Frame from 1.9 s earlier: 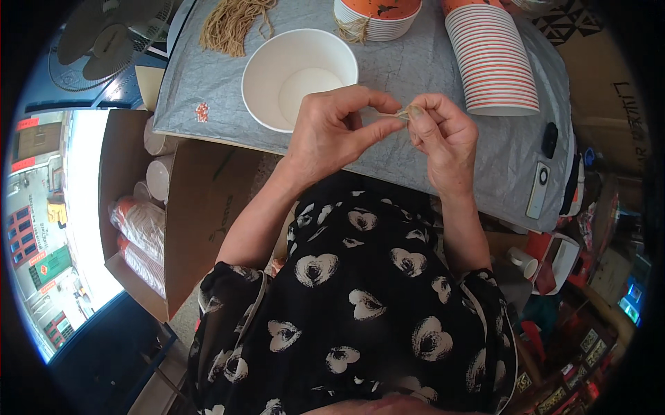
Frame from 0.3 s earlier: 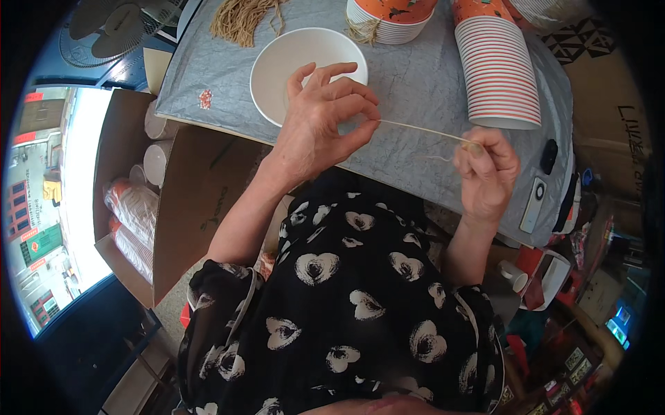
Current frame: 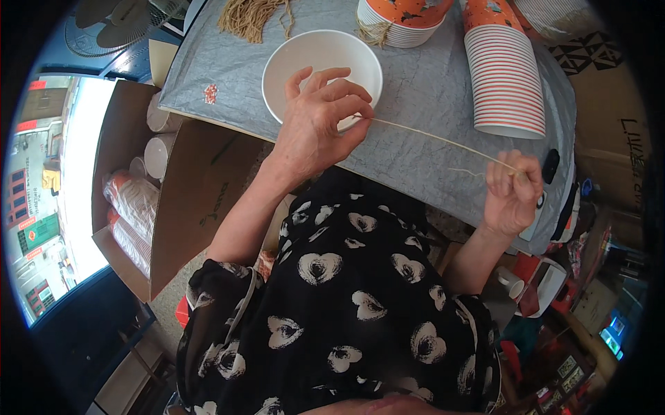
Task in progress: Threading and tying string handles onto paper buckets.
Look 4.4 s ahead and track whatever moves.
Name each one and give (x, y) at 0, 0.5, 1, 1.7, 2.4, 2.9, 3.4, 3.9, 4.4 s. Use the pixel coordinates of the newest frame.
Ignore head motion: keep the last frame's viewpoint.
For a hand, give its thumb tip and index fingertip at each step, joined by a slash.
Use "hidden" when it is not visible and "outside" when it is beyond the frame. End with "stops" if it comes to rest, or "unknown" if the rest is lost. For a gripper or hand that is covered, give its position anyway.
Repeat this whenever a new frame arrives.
orange paper bucket with white interior: (321, 77) (321, 77) (321, 77) (321, 77) (321, 77) (322, 58) (331, 85) (326, 94) (327, 93)
tan twine string: (441, 138) (443, 125) (419, 86) (425, 129) (384, 153) outside (331, 74) (326, 84) (327, 84)
left hand: (363, 121)/(365, 118) (346, 128)/(342, 114) (453, 157)/(451, 128) (365, 134)/(363, 135) (370, 155)/(369, 150) (300, 115)/(300, 102) (290, 138)/(301, 125) (282, 149)/(297, 136) (283, 147)/(298, 134)
right hand: (517, 175)/(511, 170) (521, 158)/(515, 150) (466, 133)/(462, 115) (466, 133)/(460, 125) (392, 154)/(386, 151) (461, 13)/(452, 9) (337, 117)/(342, 121) (335, 130)/(342, 134) (334, 132)/(341, 136)

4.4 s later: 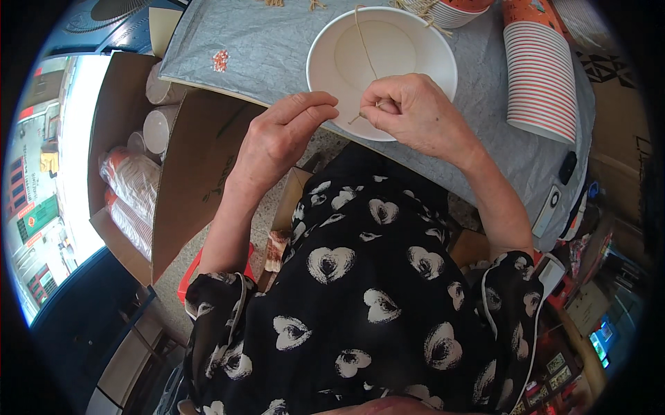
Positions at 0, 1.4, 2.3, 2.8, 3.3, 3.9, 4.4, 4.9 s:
orange paper bucket with white interior: (380, 68) (420, 46) (417, 52) (427, 40) (425, 39) (413, 44) (420, 39) (430, 47)
tan twine string: (368, 56) (380, 47) (383, 57) (418, 63) (432, 73) (446, 50) (437, 65) (445, 57)
left hand: (311, 124)/(331, 111) (366, 93)/(396, 92) (400, 111)/(399, 102) (421, 73)/(422, 81) (424, 90)/(430, 110) (415, 88)/(425, 99) (413, 81)/(411, 82) (415, 84)/(410, 75)
right hand: (372, 111)/(379, 117) (434, 111)/(429, 105) (441, 115)/(448, 111) (431, 106)/(437, 104) (440, 98)/(445, 97) (448, 86)/(453, 87) (443, 64)/(442, 68) (434, 61)/(426, 67)

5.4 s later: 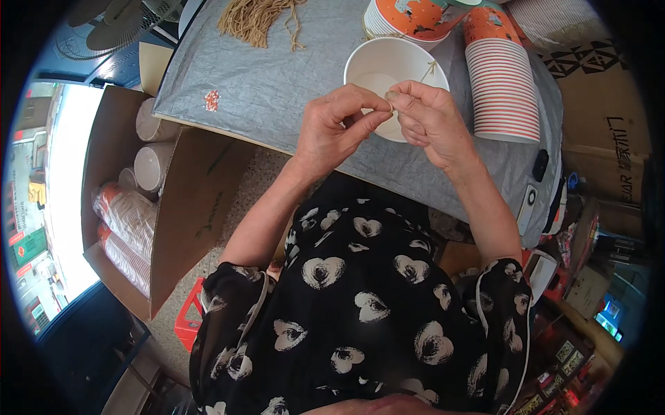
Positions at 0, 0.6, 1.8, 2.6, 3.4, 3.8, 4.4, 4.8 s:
orange paper bucket with white interior: (395, 83) (394, 86) (396, 89) (395, 89) (395, 88) (396, 89) (394, 92) (399, 98)
tan twine string: (399, 102) (390, 102) (406, 99) (405, 98) (408, 105) (404, 112) (422, 90) (413, 96)
right hand: (394, 94)/(388, 99) (394, 97)/(389, 102) (392, 119)/(397, 114) (393, 118)/(394, 117) (399, 104)/(392, 105) (395, 116)/(390, 114) (393, 120)/(392, 123) (404, 112)/(394, 115)

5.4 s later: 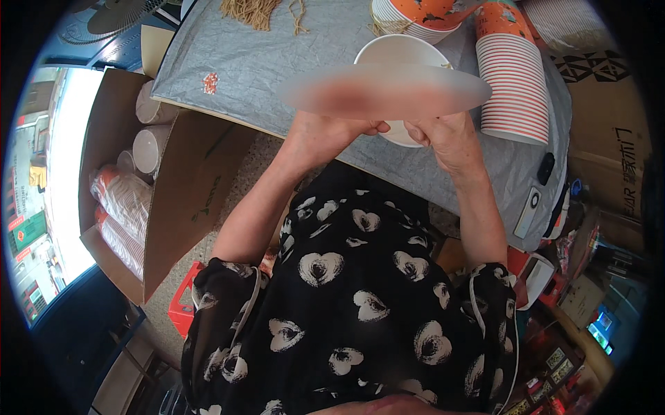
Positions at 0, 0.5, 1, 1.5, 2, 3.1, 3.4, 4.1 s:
orange paper bucket with white interior: (403, 85) (405, 84) (405, 85) (404, 86) (412, 82) (481, 67) (524, 65) hidden
tan twine string: (404, 95) (393, 103) (394, 100) (395, 97) (400, 91) (380, 85) (459, 18) outside
left hand: (386, 111)/(384, 108) (384, 108)/(381, 106) (387, 104)/(388, 96) (385, 102)/(388, 100) (386, 104)/(391, 95) (359, 80)/(376, 74) (452, 85)/(464, 80) outside
right hand: (402, 105)/(401, 109) (404, 101)/(395, 99) (401, 99)/(393, 96) (405, 93)/(399, 93) (408, 91)/(401, 88) (520, 159)/(549, 84) (545, 159)/(547, 99) unknown

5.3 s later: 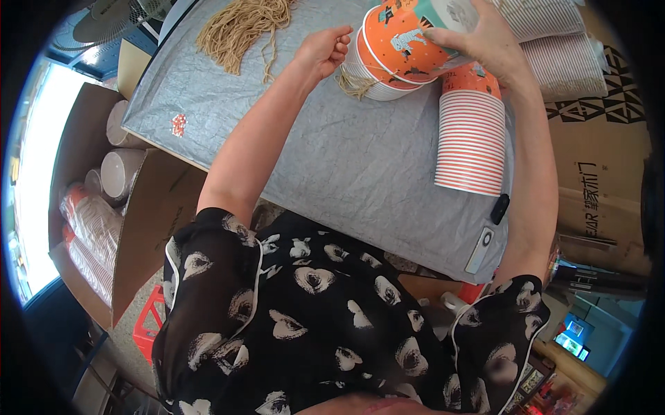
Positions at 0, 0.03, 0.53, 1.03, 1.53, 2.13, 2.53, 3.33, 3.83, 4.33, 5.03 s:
orange paper bucket with white interior: (414, 39) (414, 40) (405, 43) (401, 45) (402, 45) (403, 43) (402, 42) (398, 86) stops
tan twine string: (359, 71) (359, 71) (362, 85) (353, 79) (373, 83) (370, 85) (356, 82) hidden hidden hidden hidden
orange paper bucket with white interior: hidden hidden hidden hidden hidden hidden hidden hidden (467, 189) (478, 187) (436, 228)
left hand: (350, 27)/(347, 32) (349, 28)/(346, 33) (347, 33)/(342, 40) (351, 39)/(346, 48) (360, 66)/(364, 73) (369, 78)/(368, 78) (348, 40)/(351, 45) (332, 85)/(343, 100) (427, 411)/(440, 411) (474, 184)/(476, 180) (424, 203)/(422, 180)
right hand: (430, 32)/outside (428, 33)/outside (414, 39)/outside (409, 39)/outside (410, 40)/outside (409, 41)/outside (407, 44)/(438, 3) (517, 142)/(530, 126) (486, 184)/(475, 178) (477, 181)/(470, 178) (406, 257)/(415, 254)

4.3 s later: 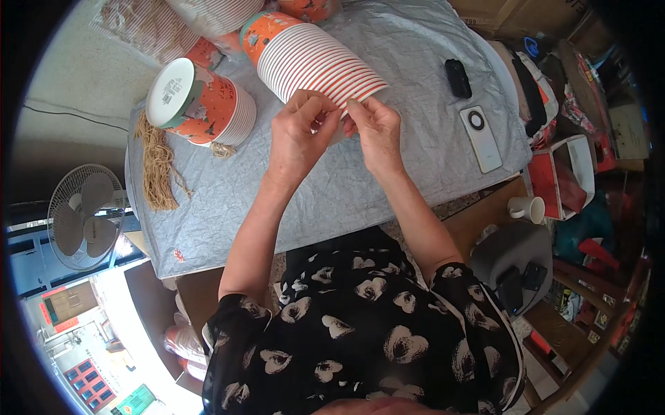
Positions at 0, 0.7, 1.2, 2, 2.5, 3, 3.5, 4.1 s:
orange paper bucket with white interior: (353, 106) (336, 189) (263, 185) (273, 226) (263, 229) (263, 236) (259, 222) (270, 169)
left hand: (338, 113)/(333, 108) (296, 184)/(293, 163) (220, 207)/(210, 188) (239, 241)/(229, 219) (232, 210)/(234, 197) (234, 210)/(235, 198) (209, 210)/(220, 200) (172, 248)/(173, 243)
right hand: (349, 102)/(343, 108) (338, 235)/(330, 230) outside (276, 214)/(257, 185) (266, 226)/(245, 202) (268, 234)/(243, 213) (272, 214)/(247, 191) (280, 156)/(268, 129)

